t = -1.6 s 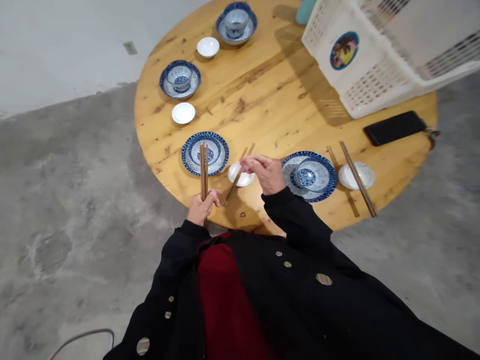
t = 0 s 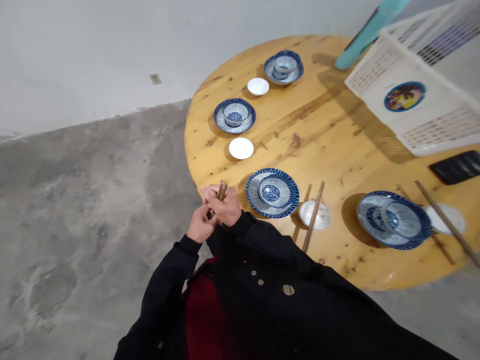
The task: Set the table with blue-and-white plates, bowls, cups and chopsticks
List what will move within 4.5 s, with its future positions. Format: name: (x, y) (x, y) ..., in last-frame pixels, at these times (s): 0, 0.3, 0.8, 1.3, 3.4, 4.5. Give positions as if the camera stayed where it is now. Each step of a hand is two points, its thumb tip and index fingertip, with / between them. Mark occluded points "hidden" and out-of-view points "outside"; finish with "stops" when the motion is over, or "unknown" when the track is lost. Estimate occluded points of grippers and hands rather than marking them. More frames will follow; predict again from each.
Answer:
pair of brown wooden chopsticks: (220, 197) (210, 151) (208, 140) (210, 144) (215, 141) (233, 132)
pair of brown wooden chopsticks: (217, 198) (207, 151) (205, 139) (207, 142) (213, 138) (226, 141)
right hand: (197, 190)/(206, 206) (192, 130)/(198, 151) (194, 115)/(200, 136) (194, 113)/(197, 135) (203, 107)/(209, 109) (253, 86)/(250, 99)

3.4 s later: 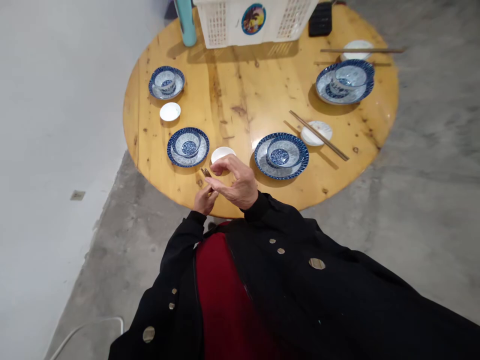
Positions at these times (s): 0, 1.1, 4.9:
pair of brown wooden chopsticks: (209, 180) (231, 162) (224, 158)
pair of brown wooden chopsticks: (206, 181) (219, 171) (200, 168)
left hand: (218, 192)/(220, 187) (215, 191)/(218, 194) (207, 183)/(208, 185)
right hand: (207, 178)/(211, 173) (241, 124)/(244, 132) (237, 133)/(236, 134)

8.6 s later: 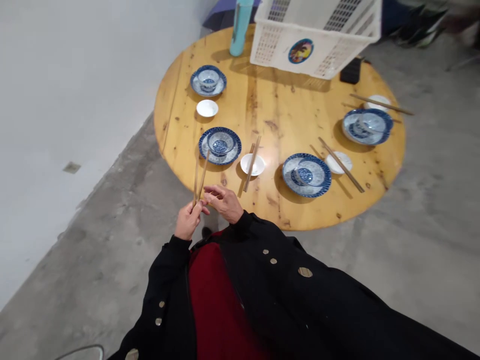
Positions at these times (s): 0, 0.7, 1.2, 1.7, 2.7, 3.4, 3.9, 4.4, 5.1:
pair of brown wooden chopsticks: (200, 180) (191, 144) (179, 137) (192, 124) (187, 110) (209, 109) (209, 114) (209, 114) (205, 116)
left hand: (202, 202)/(206, 205) (174, 191)/(171, 178) (164, 155)/(168, 156) (175, 134)/(181, 132) (172, 103)/(175, 119) (188, 106)/(185, 113) (189, 108)/(186, 114) (190, 108)/(187, 114) (186, 100)/(185, 113)
right hand: (203, 196)/(200, 193) (180, 148)/(180, 155) (174, 122)/(173, 125) (181, 110)/(179, 116) (184, 88)/(186, 100) (217, 94)/(217, 95) (218, 102)/(219, 104) (219, 104)/(220, 106) (225, 100)/(223, 106)

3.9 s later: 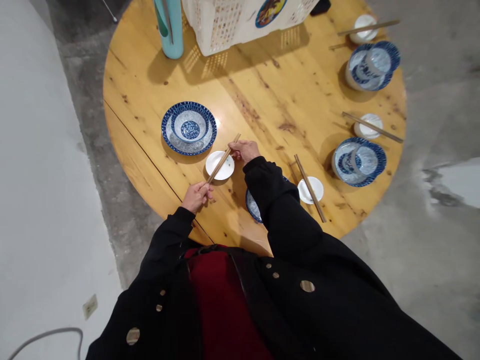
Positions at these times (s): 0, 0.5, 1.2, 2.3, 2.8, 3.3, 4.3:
left hand: (213, 184)/(212, 191) (212, 183)/(211, 190) (201, 178)/(202, 188) (198, 189)/(198, 192) (185, 194)/(186, 195) (167, 193)/(171, 193) (239, 227)/(236, 223)
right hand: (227, 145)/(232, 147) (227, 145)/(231, 148) (234, 137)/(238, 146) (229, 218)/(227, 217) (230, 228)/(228, 226) (227, 239)/(223, 238) (294, 267)/(283, 260)

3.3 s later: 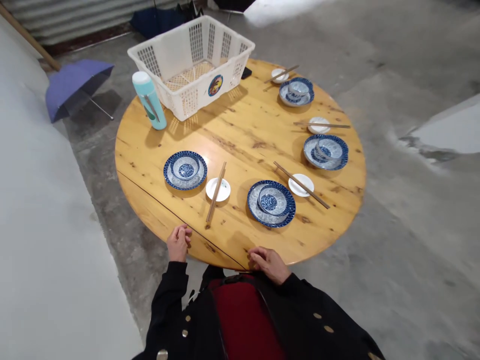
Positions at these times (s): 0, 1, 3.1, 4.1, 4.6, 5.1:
pair of brown wooden chopsticks: (301, 185) (301, 185) (301, 185) (318, 184) (360, 181) (380, 186)
pair of brown wooden chopsticks: (216, 194) (216, 194) hidden (339, 184) (377, 179) (396, 185)
left hand: (184, 227)/(187, 227) (255, 236)/(252, 234) unknown
right hand: (250, 254)/(248, 257) (328, 264)/(316, 263) (319, 259)/(310, 256) (351, 208)/(349, 215) (382, 214)/(379, 218) (408, 216)/(401, 225)

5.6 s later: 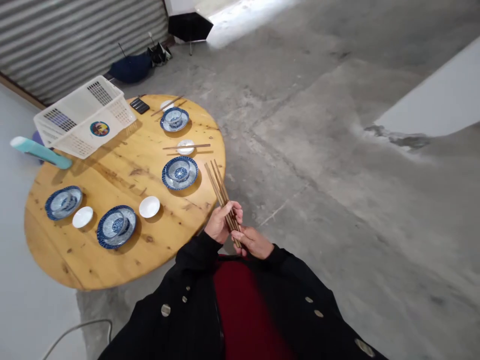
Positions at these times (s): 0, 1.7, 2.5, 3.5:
pair of brown wooden chopsticks: (187, 147) hidden (219, 108) (191, 93)
pair of brown wooden chopsticks: (226, 200) (196, 154) (223, 93) (191, 95)
pair of brown wooden chopsticks: (221, 202) (195, 156) (223, 93) (192, 98)
left hand: (232, 202)/(239, 209) (194, 143)/(203, 150) (229, 79)/(232, 93) (188, 80)/(199, 88)

